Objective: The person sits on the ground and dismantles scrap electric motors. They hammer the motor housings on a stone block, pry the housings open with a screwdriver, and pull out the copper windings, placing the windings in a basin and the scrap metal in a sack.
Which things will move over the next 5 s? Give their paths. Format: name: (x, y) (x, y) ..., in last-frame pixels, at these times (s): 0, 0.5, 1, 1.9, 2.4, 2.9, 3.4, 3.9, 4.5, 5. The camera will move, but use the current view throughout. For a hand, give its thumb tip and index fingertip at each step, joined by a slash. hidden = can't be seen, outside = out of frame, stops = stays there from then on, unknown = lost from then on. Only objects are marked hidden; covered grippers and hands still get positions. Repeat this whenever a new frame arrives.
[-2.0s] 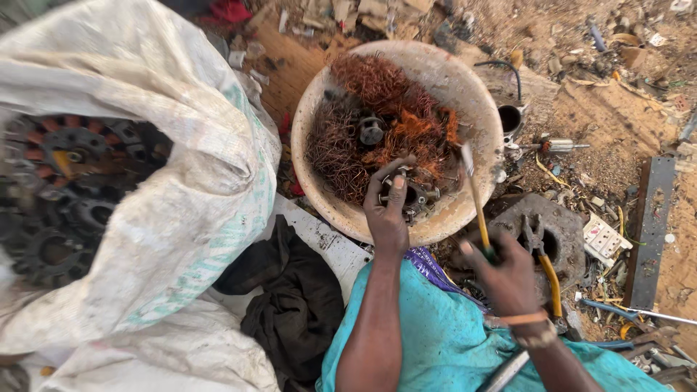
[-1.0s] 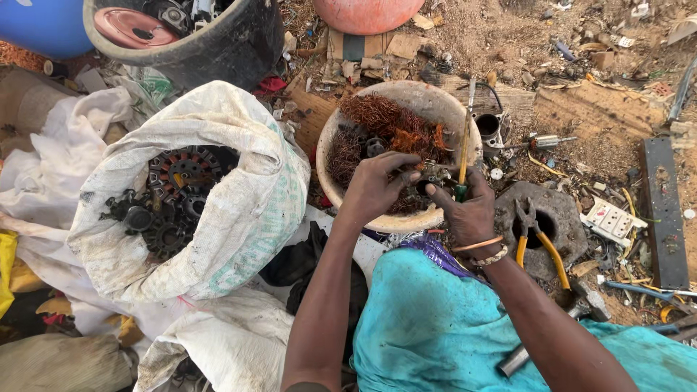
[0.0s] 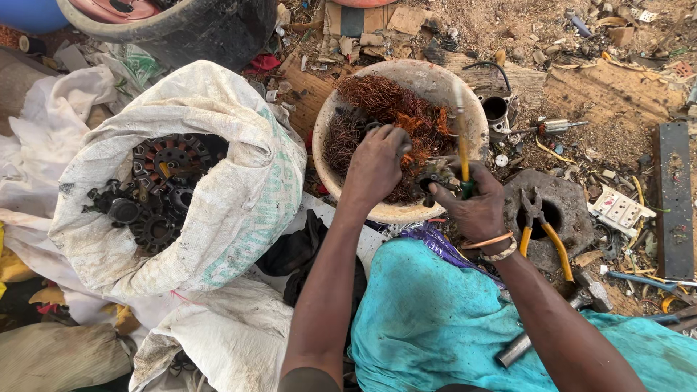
yellow screwdriver with green handle: (462, 147) (487, 129) (489, 133) (471, 131) (482, 132) (488, 130) (498, 136) (486, 141) (488, 160) (493, 168)
small metal motor stator with copper windings: (438, 179) (442, 174) (440, 175) (438, 173) (439, 175) (442, 177) (448, 178) (443, 176) (447, 193) (459, 198)
left hand: (398, 149)/(401, 148) (412, 158)/(419, 131) (418, 165)/(418, 161) (394, 148)/(394, 142) (411, 156)/(412, 149) (408, 147)/(407, 148) (421, 169)/(424, 168) (421, 162)/(426, 154) (431, 171)/(432, 174) (463, 159)/(458, 163)
right hand: (432, 188)/(450, 165) (444, 175)/(460, 157) (444, 177)/(460, 160) (429, 179)/(452, 163) (439, 179)/(457, 162) (442, 177)/(460, 163) (452, 181)/(471, 164) (447, 181)/(459, 164) (451, 196)/(459, 190) (465, 200)/(473, 191)

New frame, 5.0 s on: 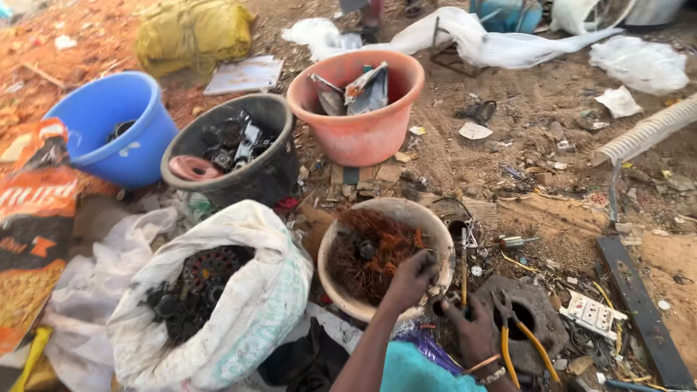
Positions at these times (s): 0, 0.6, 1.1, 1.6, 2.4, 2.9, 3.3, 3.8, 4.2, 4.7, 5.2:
yellow screwdriver with green handle: (464, 274) (461, 276) (473, 277) (466, 260) (457, 260) (458, 255) (453, 256) (449, 260) (442, 265) (472, 259) (434, 271)
small metal motor stator with copper windings: (440, 302) (442, 301) (449, 301) (440, 289) (431, 294) (427, 295) (431, 293) (433, 296) (431, 300) (449, 291) (400, 294)
left hand: (436, 267)/(434, 270) (434, 268)/(434, 274) (380, 252)/(383, 256) (429, 278)/(424, 281) (416, 287)/(418, 283) (415, 291)/(414, 285) (414, 289)/(421, 285) (409, 272)/(412, 273) (408, 271)/(408, 272) (383, 248)/(376, 248) (387, 289)/(380, 287)
right hand: (445, 303)/(453, 296) (438, 312)/(450, 302) (443, 304)/(460, 304) (434, 291)/(447, 284) (428, 294)/(443, 282) (426, 294)/(447, 279) (432, 296)/(442, 283) (432, 297)/(439, 285) (428, 301)/(435, 289) (449, 291)/(458, 284) (409, 291)/(419, 293)

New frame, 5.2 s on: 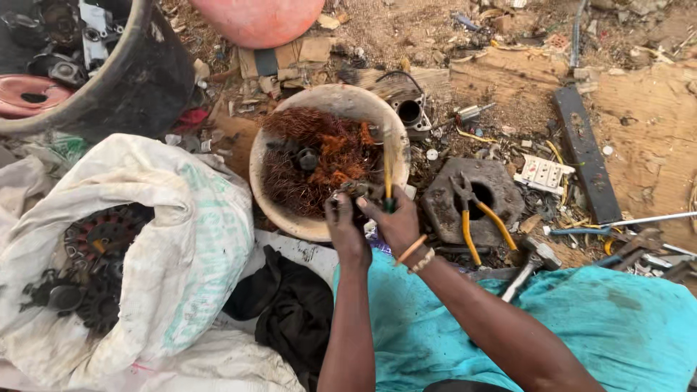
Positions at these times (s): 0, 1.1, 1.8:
yellow screwdriver with green handle: (388, 169) (394, 151) (396, 228)
small metal motor stator with copper windings: (355, 201) (344, 193) (311, 187)
left hand: (340, 199)/(331, 195) (347, 186)/(333, 174) (262, 185)/(299, 171)
right hand: (364, 198)/(375, 196) (372, 207)/(389, 188) (436, 262)/(425, 231)

